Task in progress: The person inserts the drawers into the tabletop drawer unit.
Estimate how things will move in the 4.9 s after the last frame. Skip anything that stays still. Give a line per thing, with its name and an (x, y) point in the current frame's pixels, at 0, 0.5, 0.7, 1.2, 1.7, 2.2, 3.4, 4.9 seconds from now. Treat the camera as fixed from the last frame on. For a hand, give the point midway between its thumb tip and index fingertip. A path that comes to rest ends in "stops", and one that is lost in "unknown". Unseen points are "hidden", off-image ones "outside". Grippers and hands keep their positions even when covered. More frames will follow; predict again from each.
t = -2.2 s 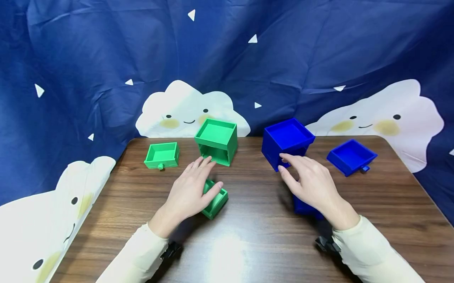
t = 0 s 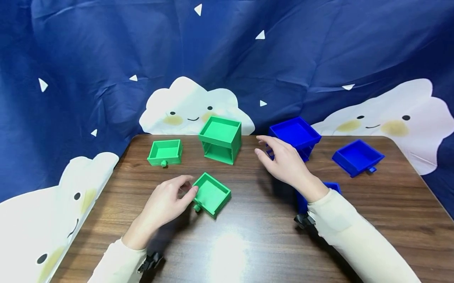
left hand: (202, 184) (199, 193) (198, 195) (199, 202) (200, 206) (202, 207) (204, 210) (201, 200)
right hand: (262, 144) (256, 140) (254, 138) (248, 135) (243, 132) (241, 130) stops

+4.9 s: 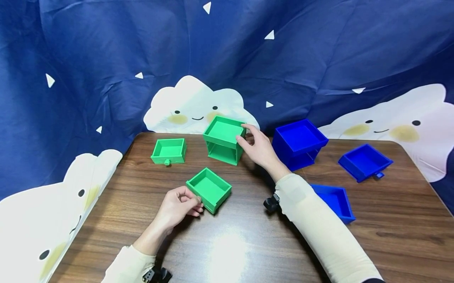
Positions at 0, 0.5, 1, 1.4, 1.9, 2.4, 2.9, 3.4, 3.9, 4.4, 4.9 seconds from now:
small green drawer with knob: (209, 189) (210, 184) (209, 178) (211, 174) (213, 170) (215, 165) (217, 164) (217, 163) (217, 162) (219, 161) (220, 159)
left hand: (204, 201) (206, 196) (206, 190) (208, 186) (211, 182) (213, 177) (216, 175) (216, 175) (218, 174) (221, 172) (222, 170)

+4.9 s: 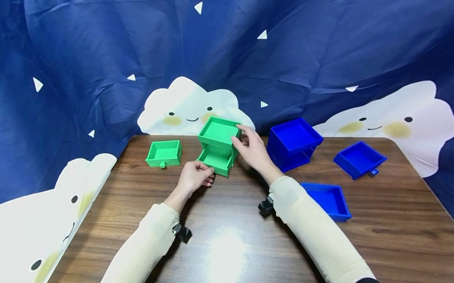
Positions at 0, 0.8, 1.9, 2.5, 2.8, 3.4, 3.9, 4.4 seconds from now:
left hand: (219, 171) (220, 167) (223, 161) (224, 163) (222, 165) (217, 165) (206, 165) (199, 167)

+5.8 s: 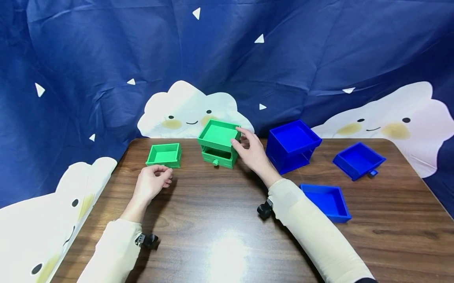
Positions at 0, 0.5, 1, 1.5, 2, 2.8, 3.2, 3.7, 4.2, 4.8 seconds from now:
left hand: (177, 171) (170, 170) (166, 171) (168, 169) (169, 169) (168, 168) (165, 167) (163, 168) (164, 170) (170, 172)

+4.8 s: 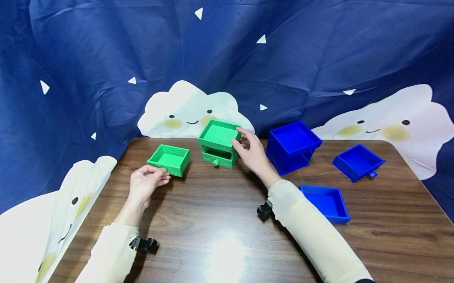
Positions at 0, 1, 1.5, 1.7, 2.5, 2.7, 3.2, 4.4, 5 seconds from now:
small green drawer with knob: (169, 160) (183, 162) (195, 162) (199, 164) (207, 163) (209, 162) stops
left hand: (170, 171) (184, 174) (194, 175) (198, 175) (207, 175) (209, 174) stops

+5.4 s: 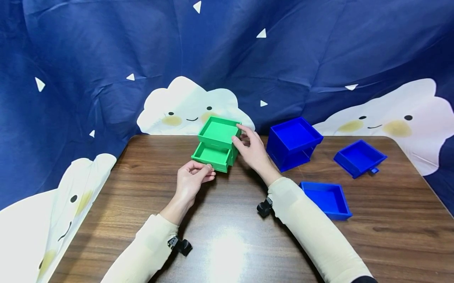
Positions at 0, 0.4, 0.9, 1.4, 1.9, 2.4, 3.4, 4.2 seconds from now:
small green drawer with knob: (212, 156) (213, 154) (215, 151) (216, 149) stops
left hand: (215, 167) (217, 163) (219, 158) (220, 154) (222, 151) (220, 159) (235, 168) (257, 162)
right hand: (240, 131) (239, 131) (240, 131) (240, 131) (240, 131) (241, 131) (250, 147) (271, 155)

